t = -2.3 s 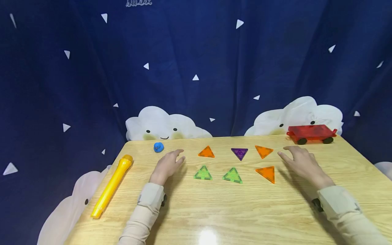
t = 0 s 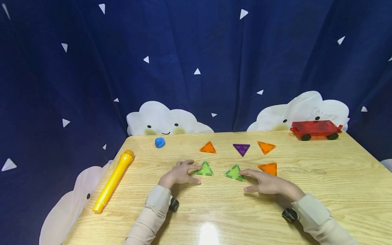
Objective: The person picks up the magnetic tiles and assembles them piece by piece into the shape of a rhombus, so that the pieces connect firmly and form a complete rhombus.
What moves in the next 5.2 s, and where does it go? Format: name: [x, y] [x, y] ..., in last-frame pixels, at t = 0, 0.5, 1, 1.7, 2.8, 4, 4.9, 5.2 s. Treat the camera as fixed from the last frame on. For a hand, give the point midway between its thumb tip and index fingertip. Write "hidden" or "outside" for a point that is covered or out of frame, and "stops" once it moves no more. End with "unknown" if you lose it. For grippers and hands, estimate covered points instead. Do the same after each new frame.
green triangular magnetic tile: [205, 170] [205, 170] [204, 170] [206, 170] [208, 177] [213, 179] [216, 178] [216, 178]
green triangular magnetic tile: [235, 174] [235, 174] [236, 175] [236, 175] [239, 178] [232, 179] [229, 180] [228, 180]
left hand: [203, 174] [202, 176] [205, 168] [209, 168] [212, 174] [215, 178] [219, 177] [219, 178]

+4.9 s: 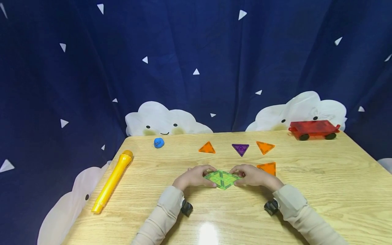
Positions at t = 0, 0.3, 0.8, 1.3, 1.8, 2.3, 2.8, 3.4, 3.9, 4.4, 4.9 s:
green triangular magnetic tile: [216, 178] [216, 178] [215, 178] [213, 177] [211, 176] [211, 176] [210, 176] [207, 175] stops
green triangular magnetic tile: [228, 180] [227, 180] [227, 180] [225, 180] [223, 180] [222, 180] [222, 180] [219, 180] stops
orange triangular magnetic tile: [207, 148] [207, 148] [207, 148] [207, 148] [207, 148] [207, 148] [207, 148] [207, 148] [207, 148] [211, 151] [214, 155]
right hand: [233, 179] [233, 179] [233, 178] [232, 179] [229, 180] [227, 178] [220, 163] [211, 157] [211, 158] [215, 162] [217, 167]

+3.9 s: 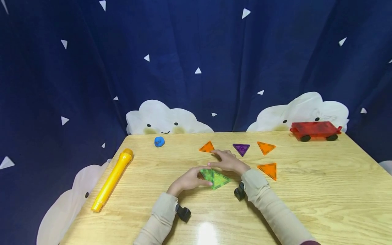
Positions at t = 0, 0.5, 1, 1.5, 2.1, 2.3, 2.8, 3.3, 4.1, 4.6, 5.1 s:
orange triangular magnetic tile: [208, 148] [212, 151] [215, 155] [215, 156] [215, 155] [215, 156] [217, 159] [221, 161] [224, 165] stops
right hand: [212, 157] [215, 162] [218, 167] [218, 159] [217, 154] [218, 155] [220, 158] [225, 159] [229, 163] stops

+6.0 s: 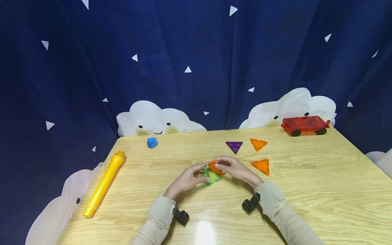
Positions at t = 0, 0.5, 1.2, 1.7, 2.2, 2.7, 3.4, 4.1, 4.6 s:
green triangular magnetic tile: [206, 173] [207, 171] [205, 170] [204, 170] [206, 170] [200, 167] stops
green triangular magnetic tile: [214, 178] [214, 177] [212, 176] [210, 174] [211, 172] [205, 169] stops
orange triangular magnetic tile: [214, 167] [213, 167] [209, 164] [207, 164] [208, 163] [202, 159] stops
left hand: [212, 170] [211, 167] [210, 168] [207, 166] [207, 165] [201, 161] [201, 159] [234, 170] [242, 168]
right hand: [216, 163] [212, 164] [212, 165] [210, 169] [211, 171] [205, 167] [219, 160] [256, 162] [260, 168]

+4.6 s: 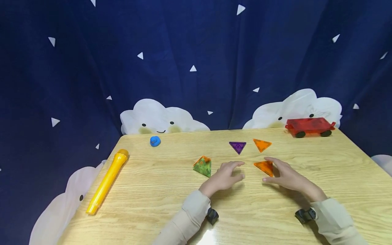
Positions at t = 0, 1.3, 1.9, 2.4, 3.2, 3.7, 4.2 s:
purple triangular magnetic tile: [238, 146] [238, 146] [241, 148] [242, 154] [244, 160] [243, 160] [245, 168]
left hand: [246, 168] [247, 158] [248, 162] [248, 167] [245, 162] [242, 162] [246, 171]

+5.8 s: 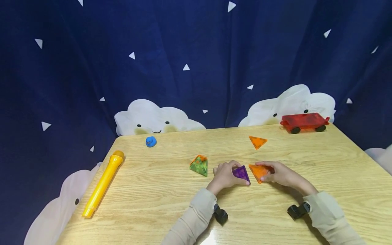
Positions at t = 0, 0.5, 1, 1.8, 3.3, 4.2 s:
left hand: [246, 175] [247, 173] [247, 173] [246, 170] [244, 167] [244, 167]
right hand: [258, 171] [255, 172] [253, 171] [252, 172] [261, 150] [262, 143]

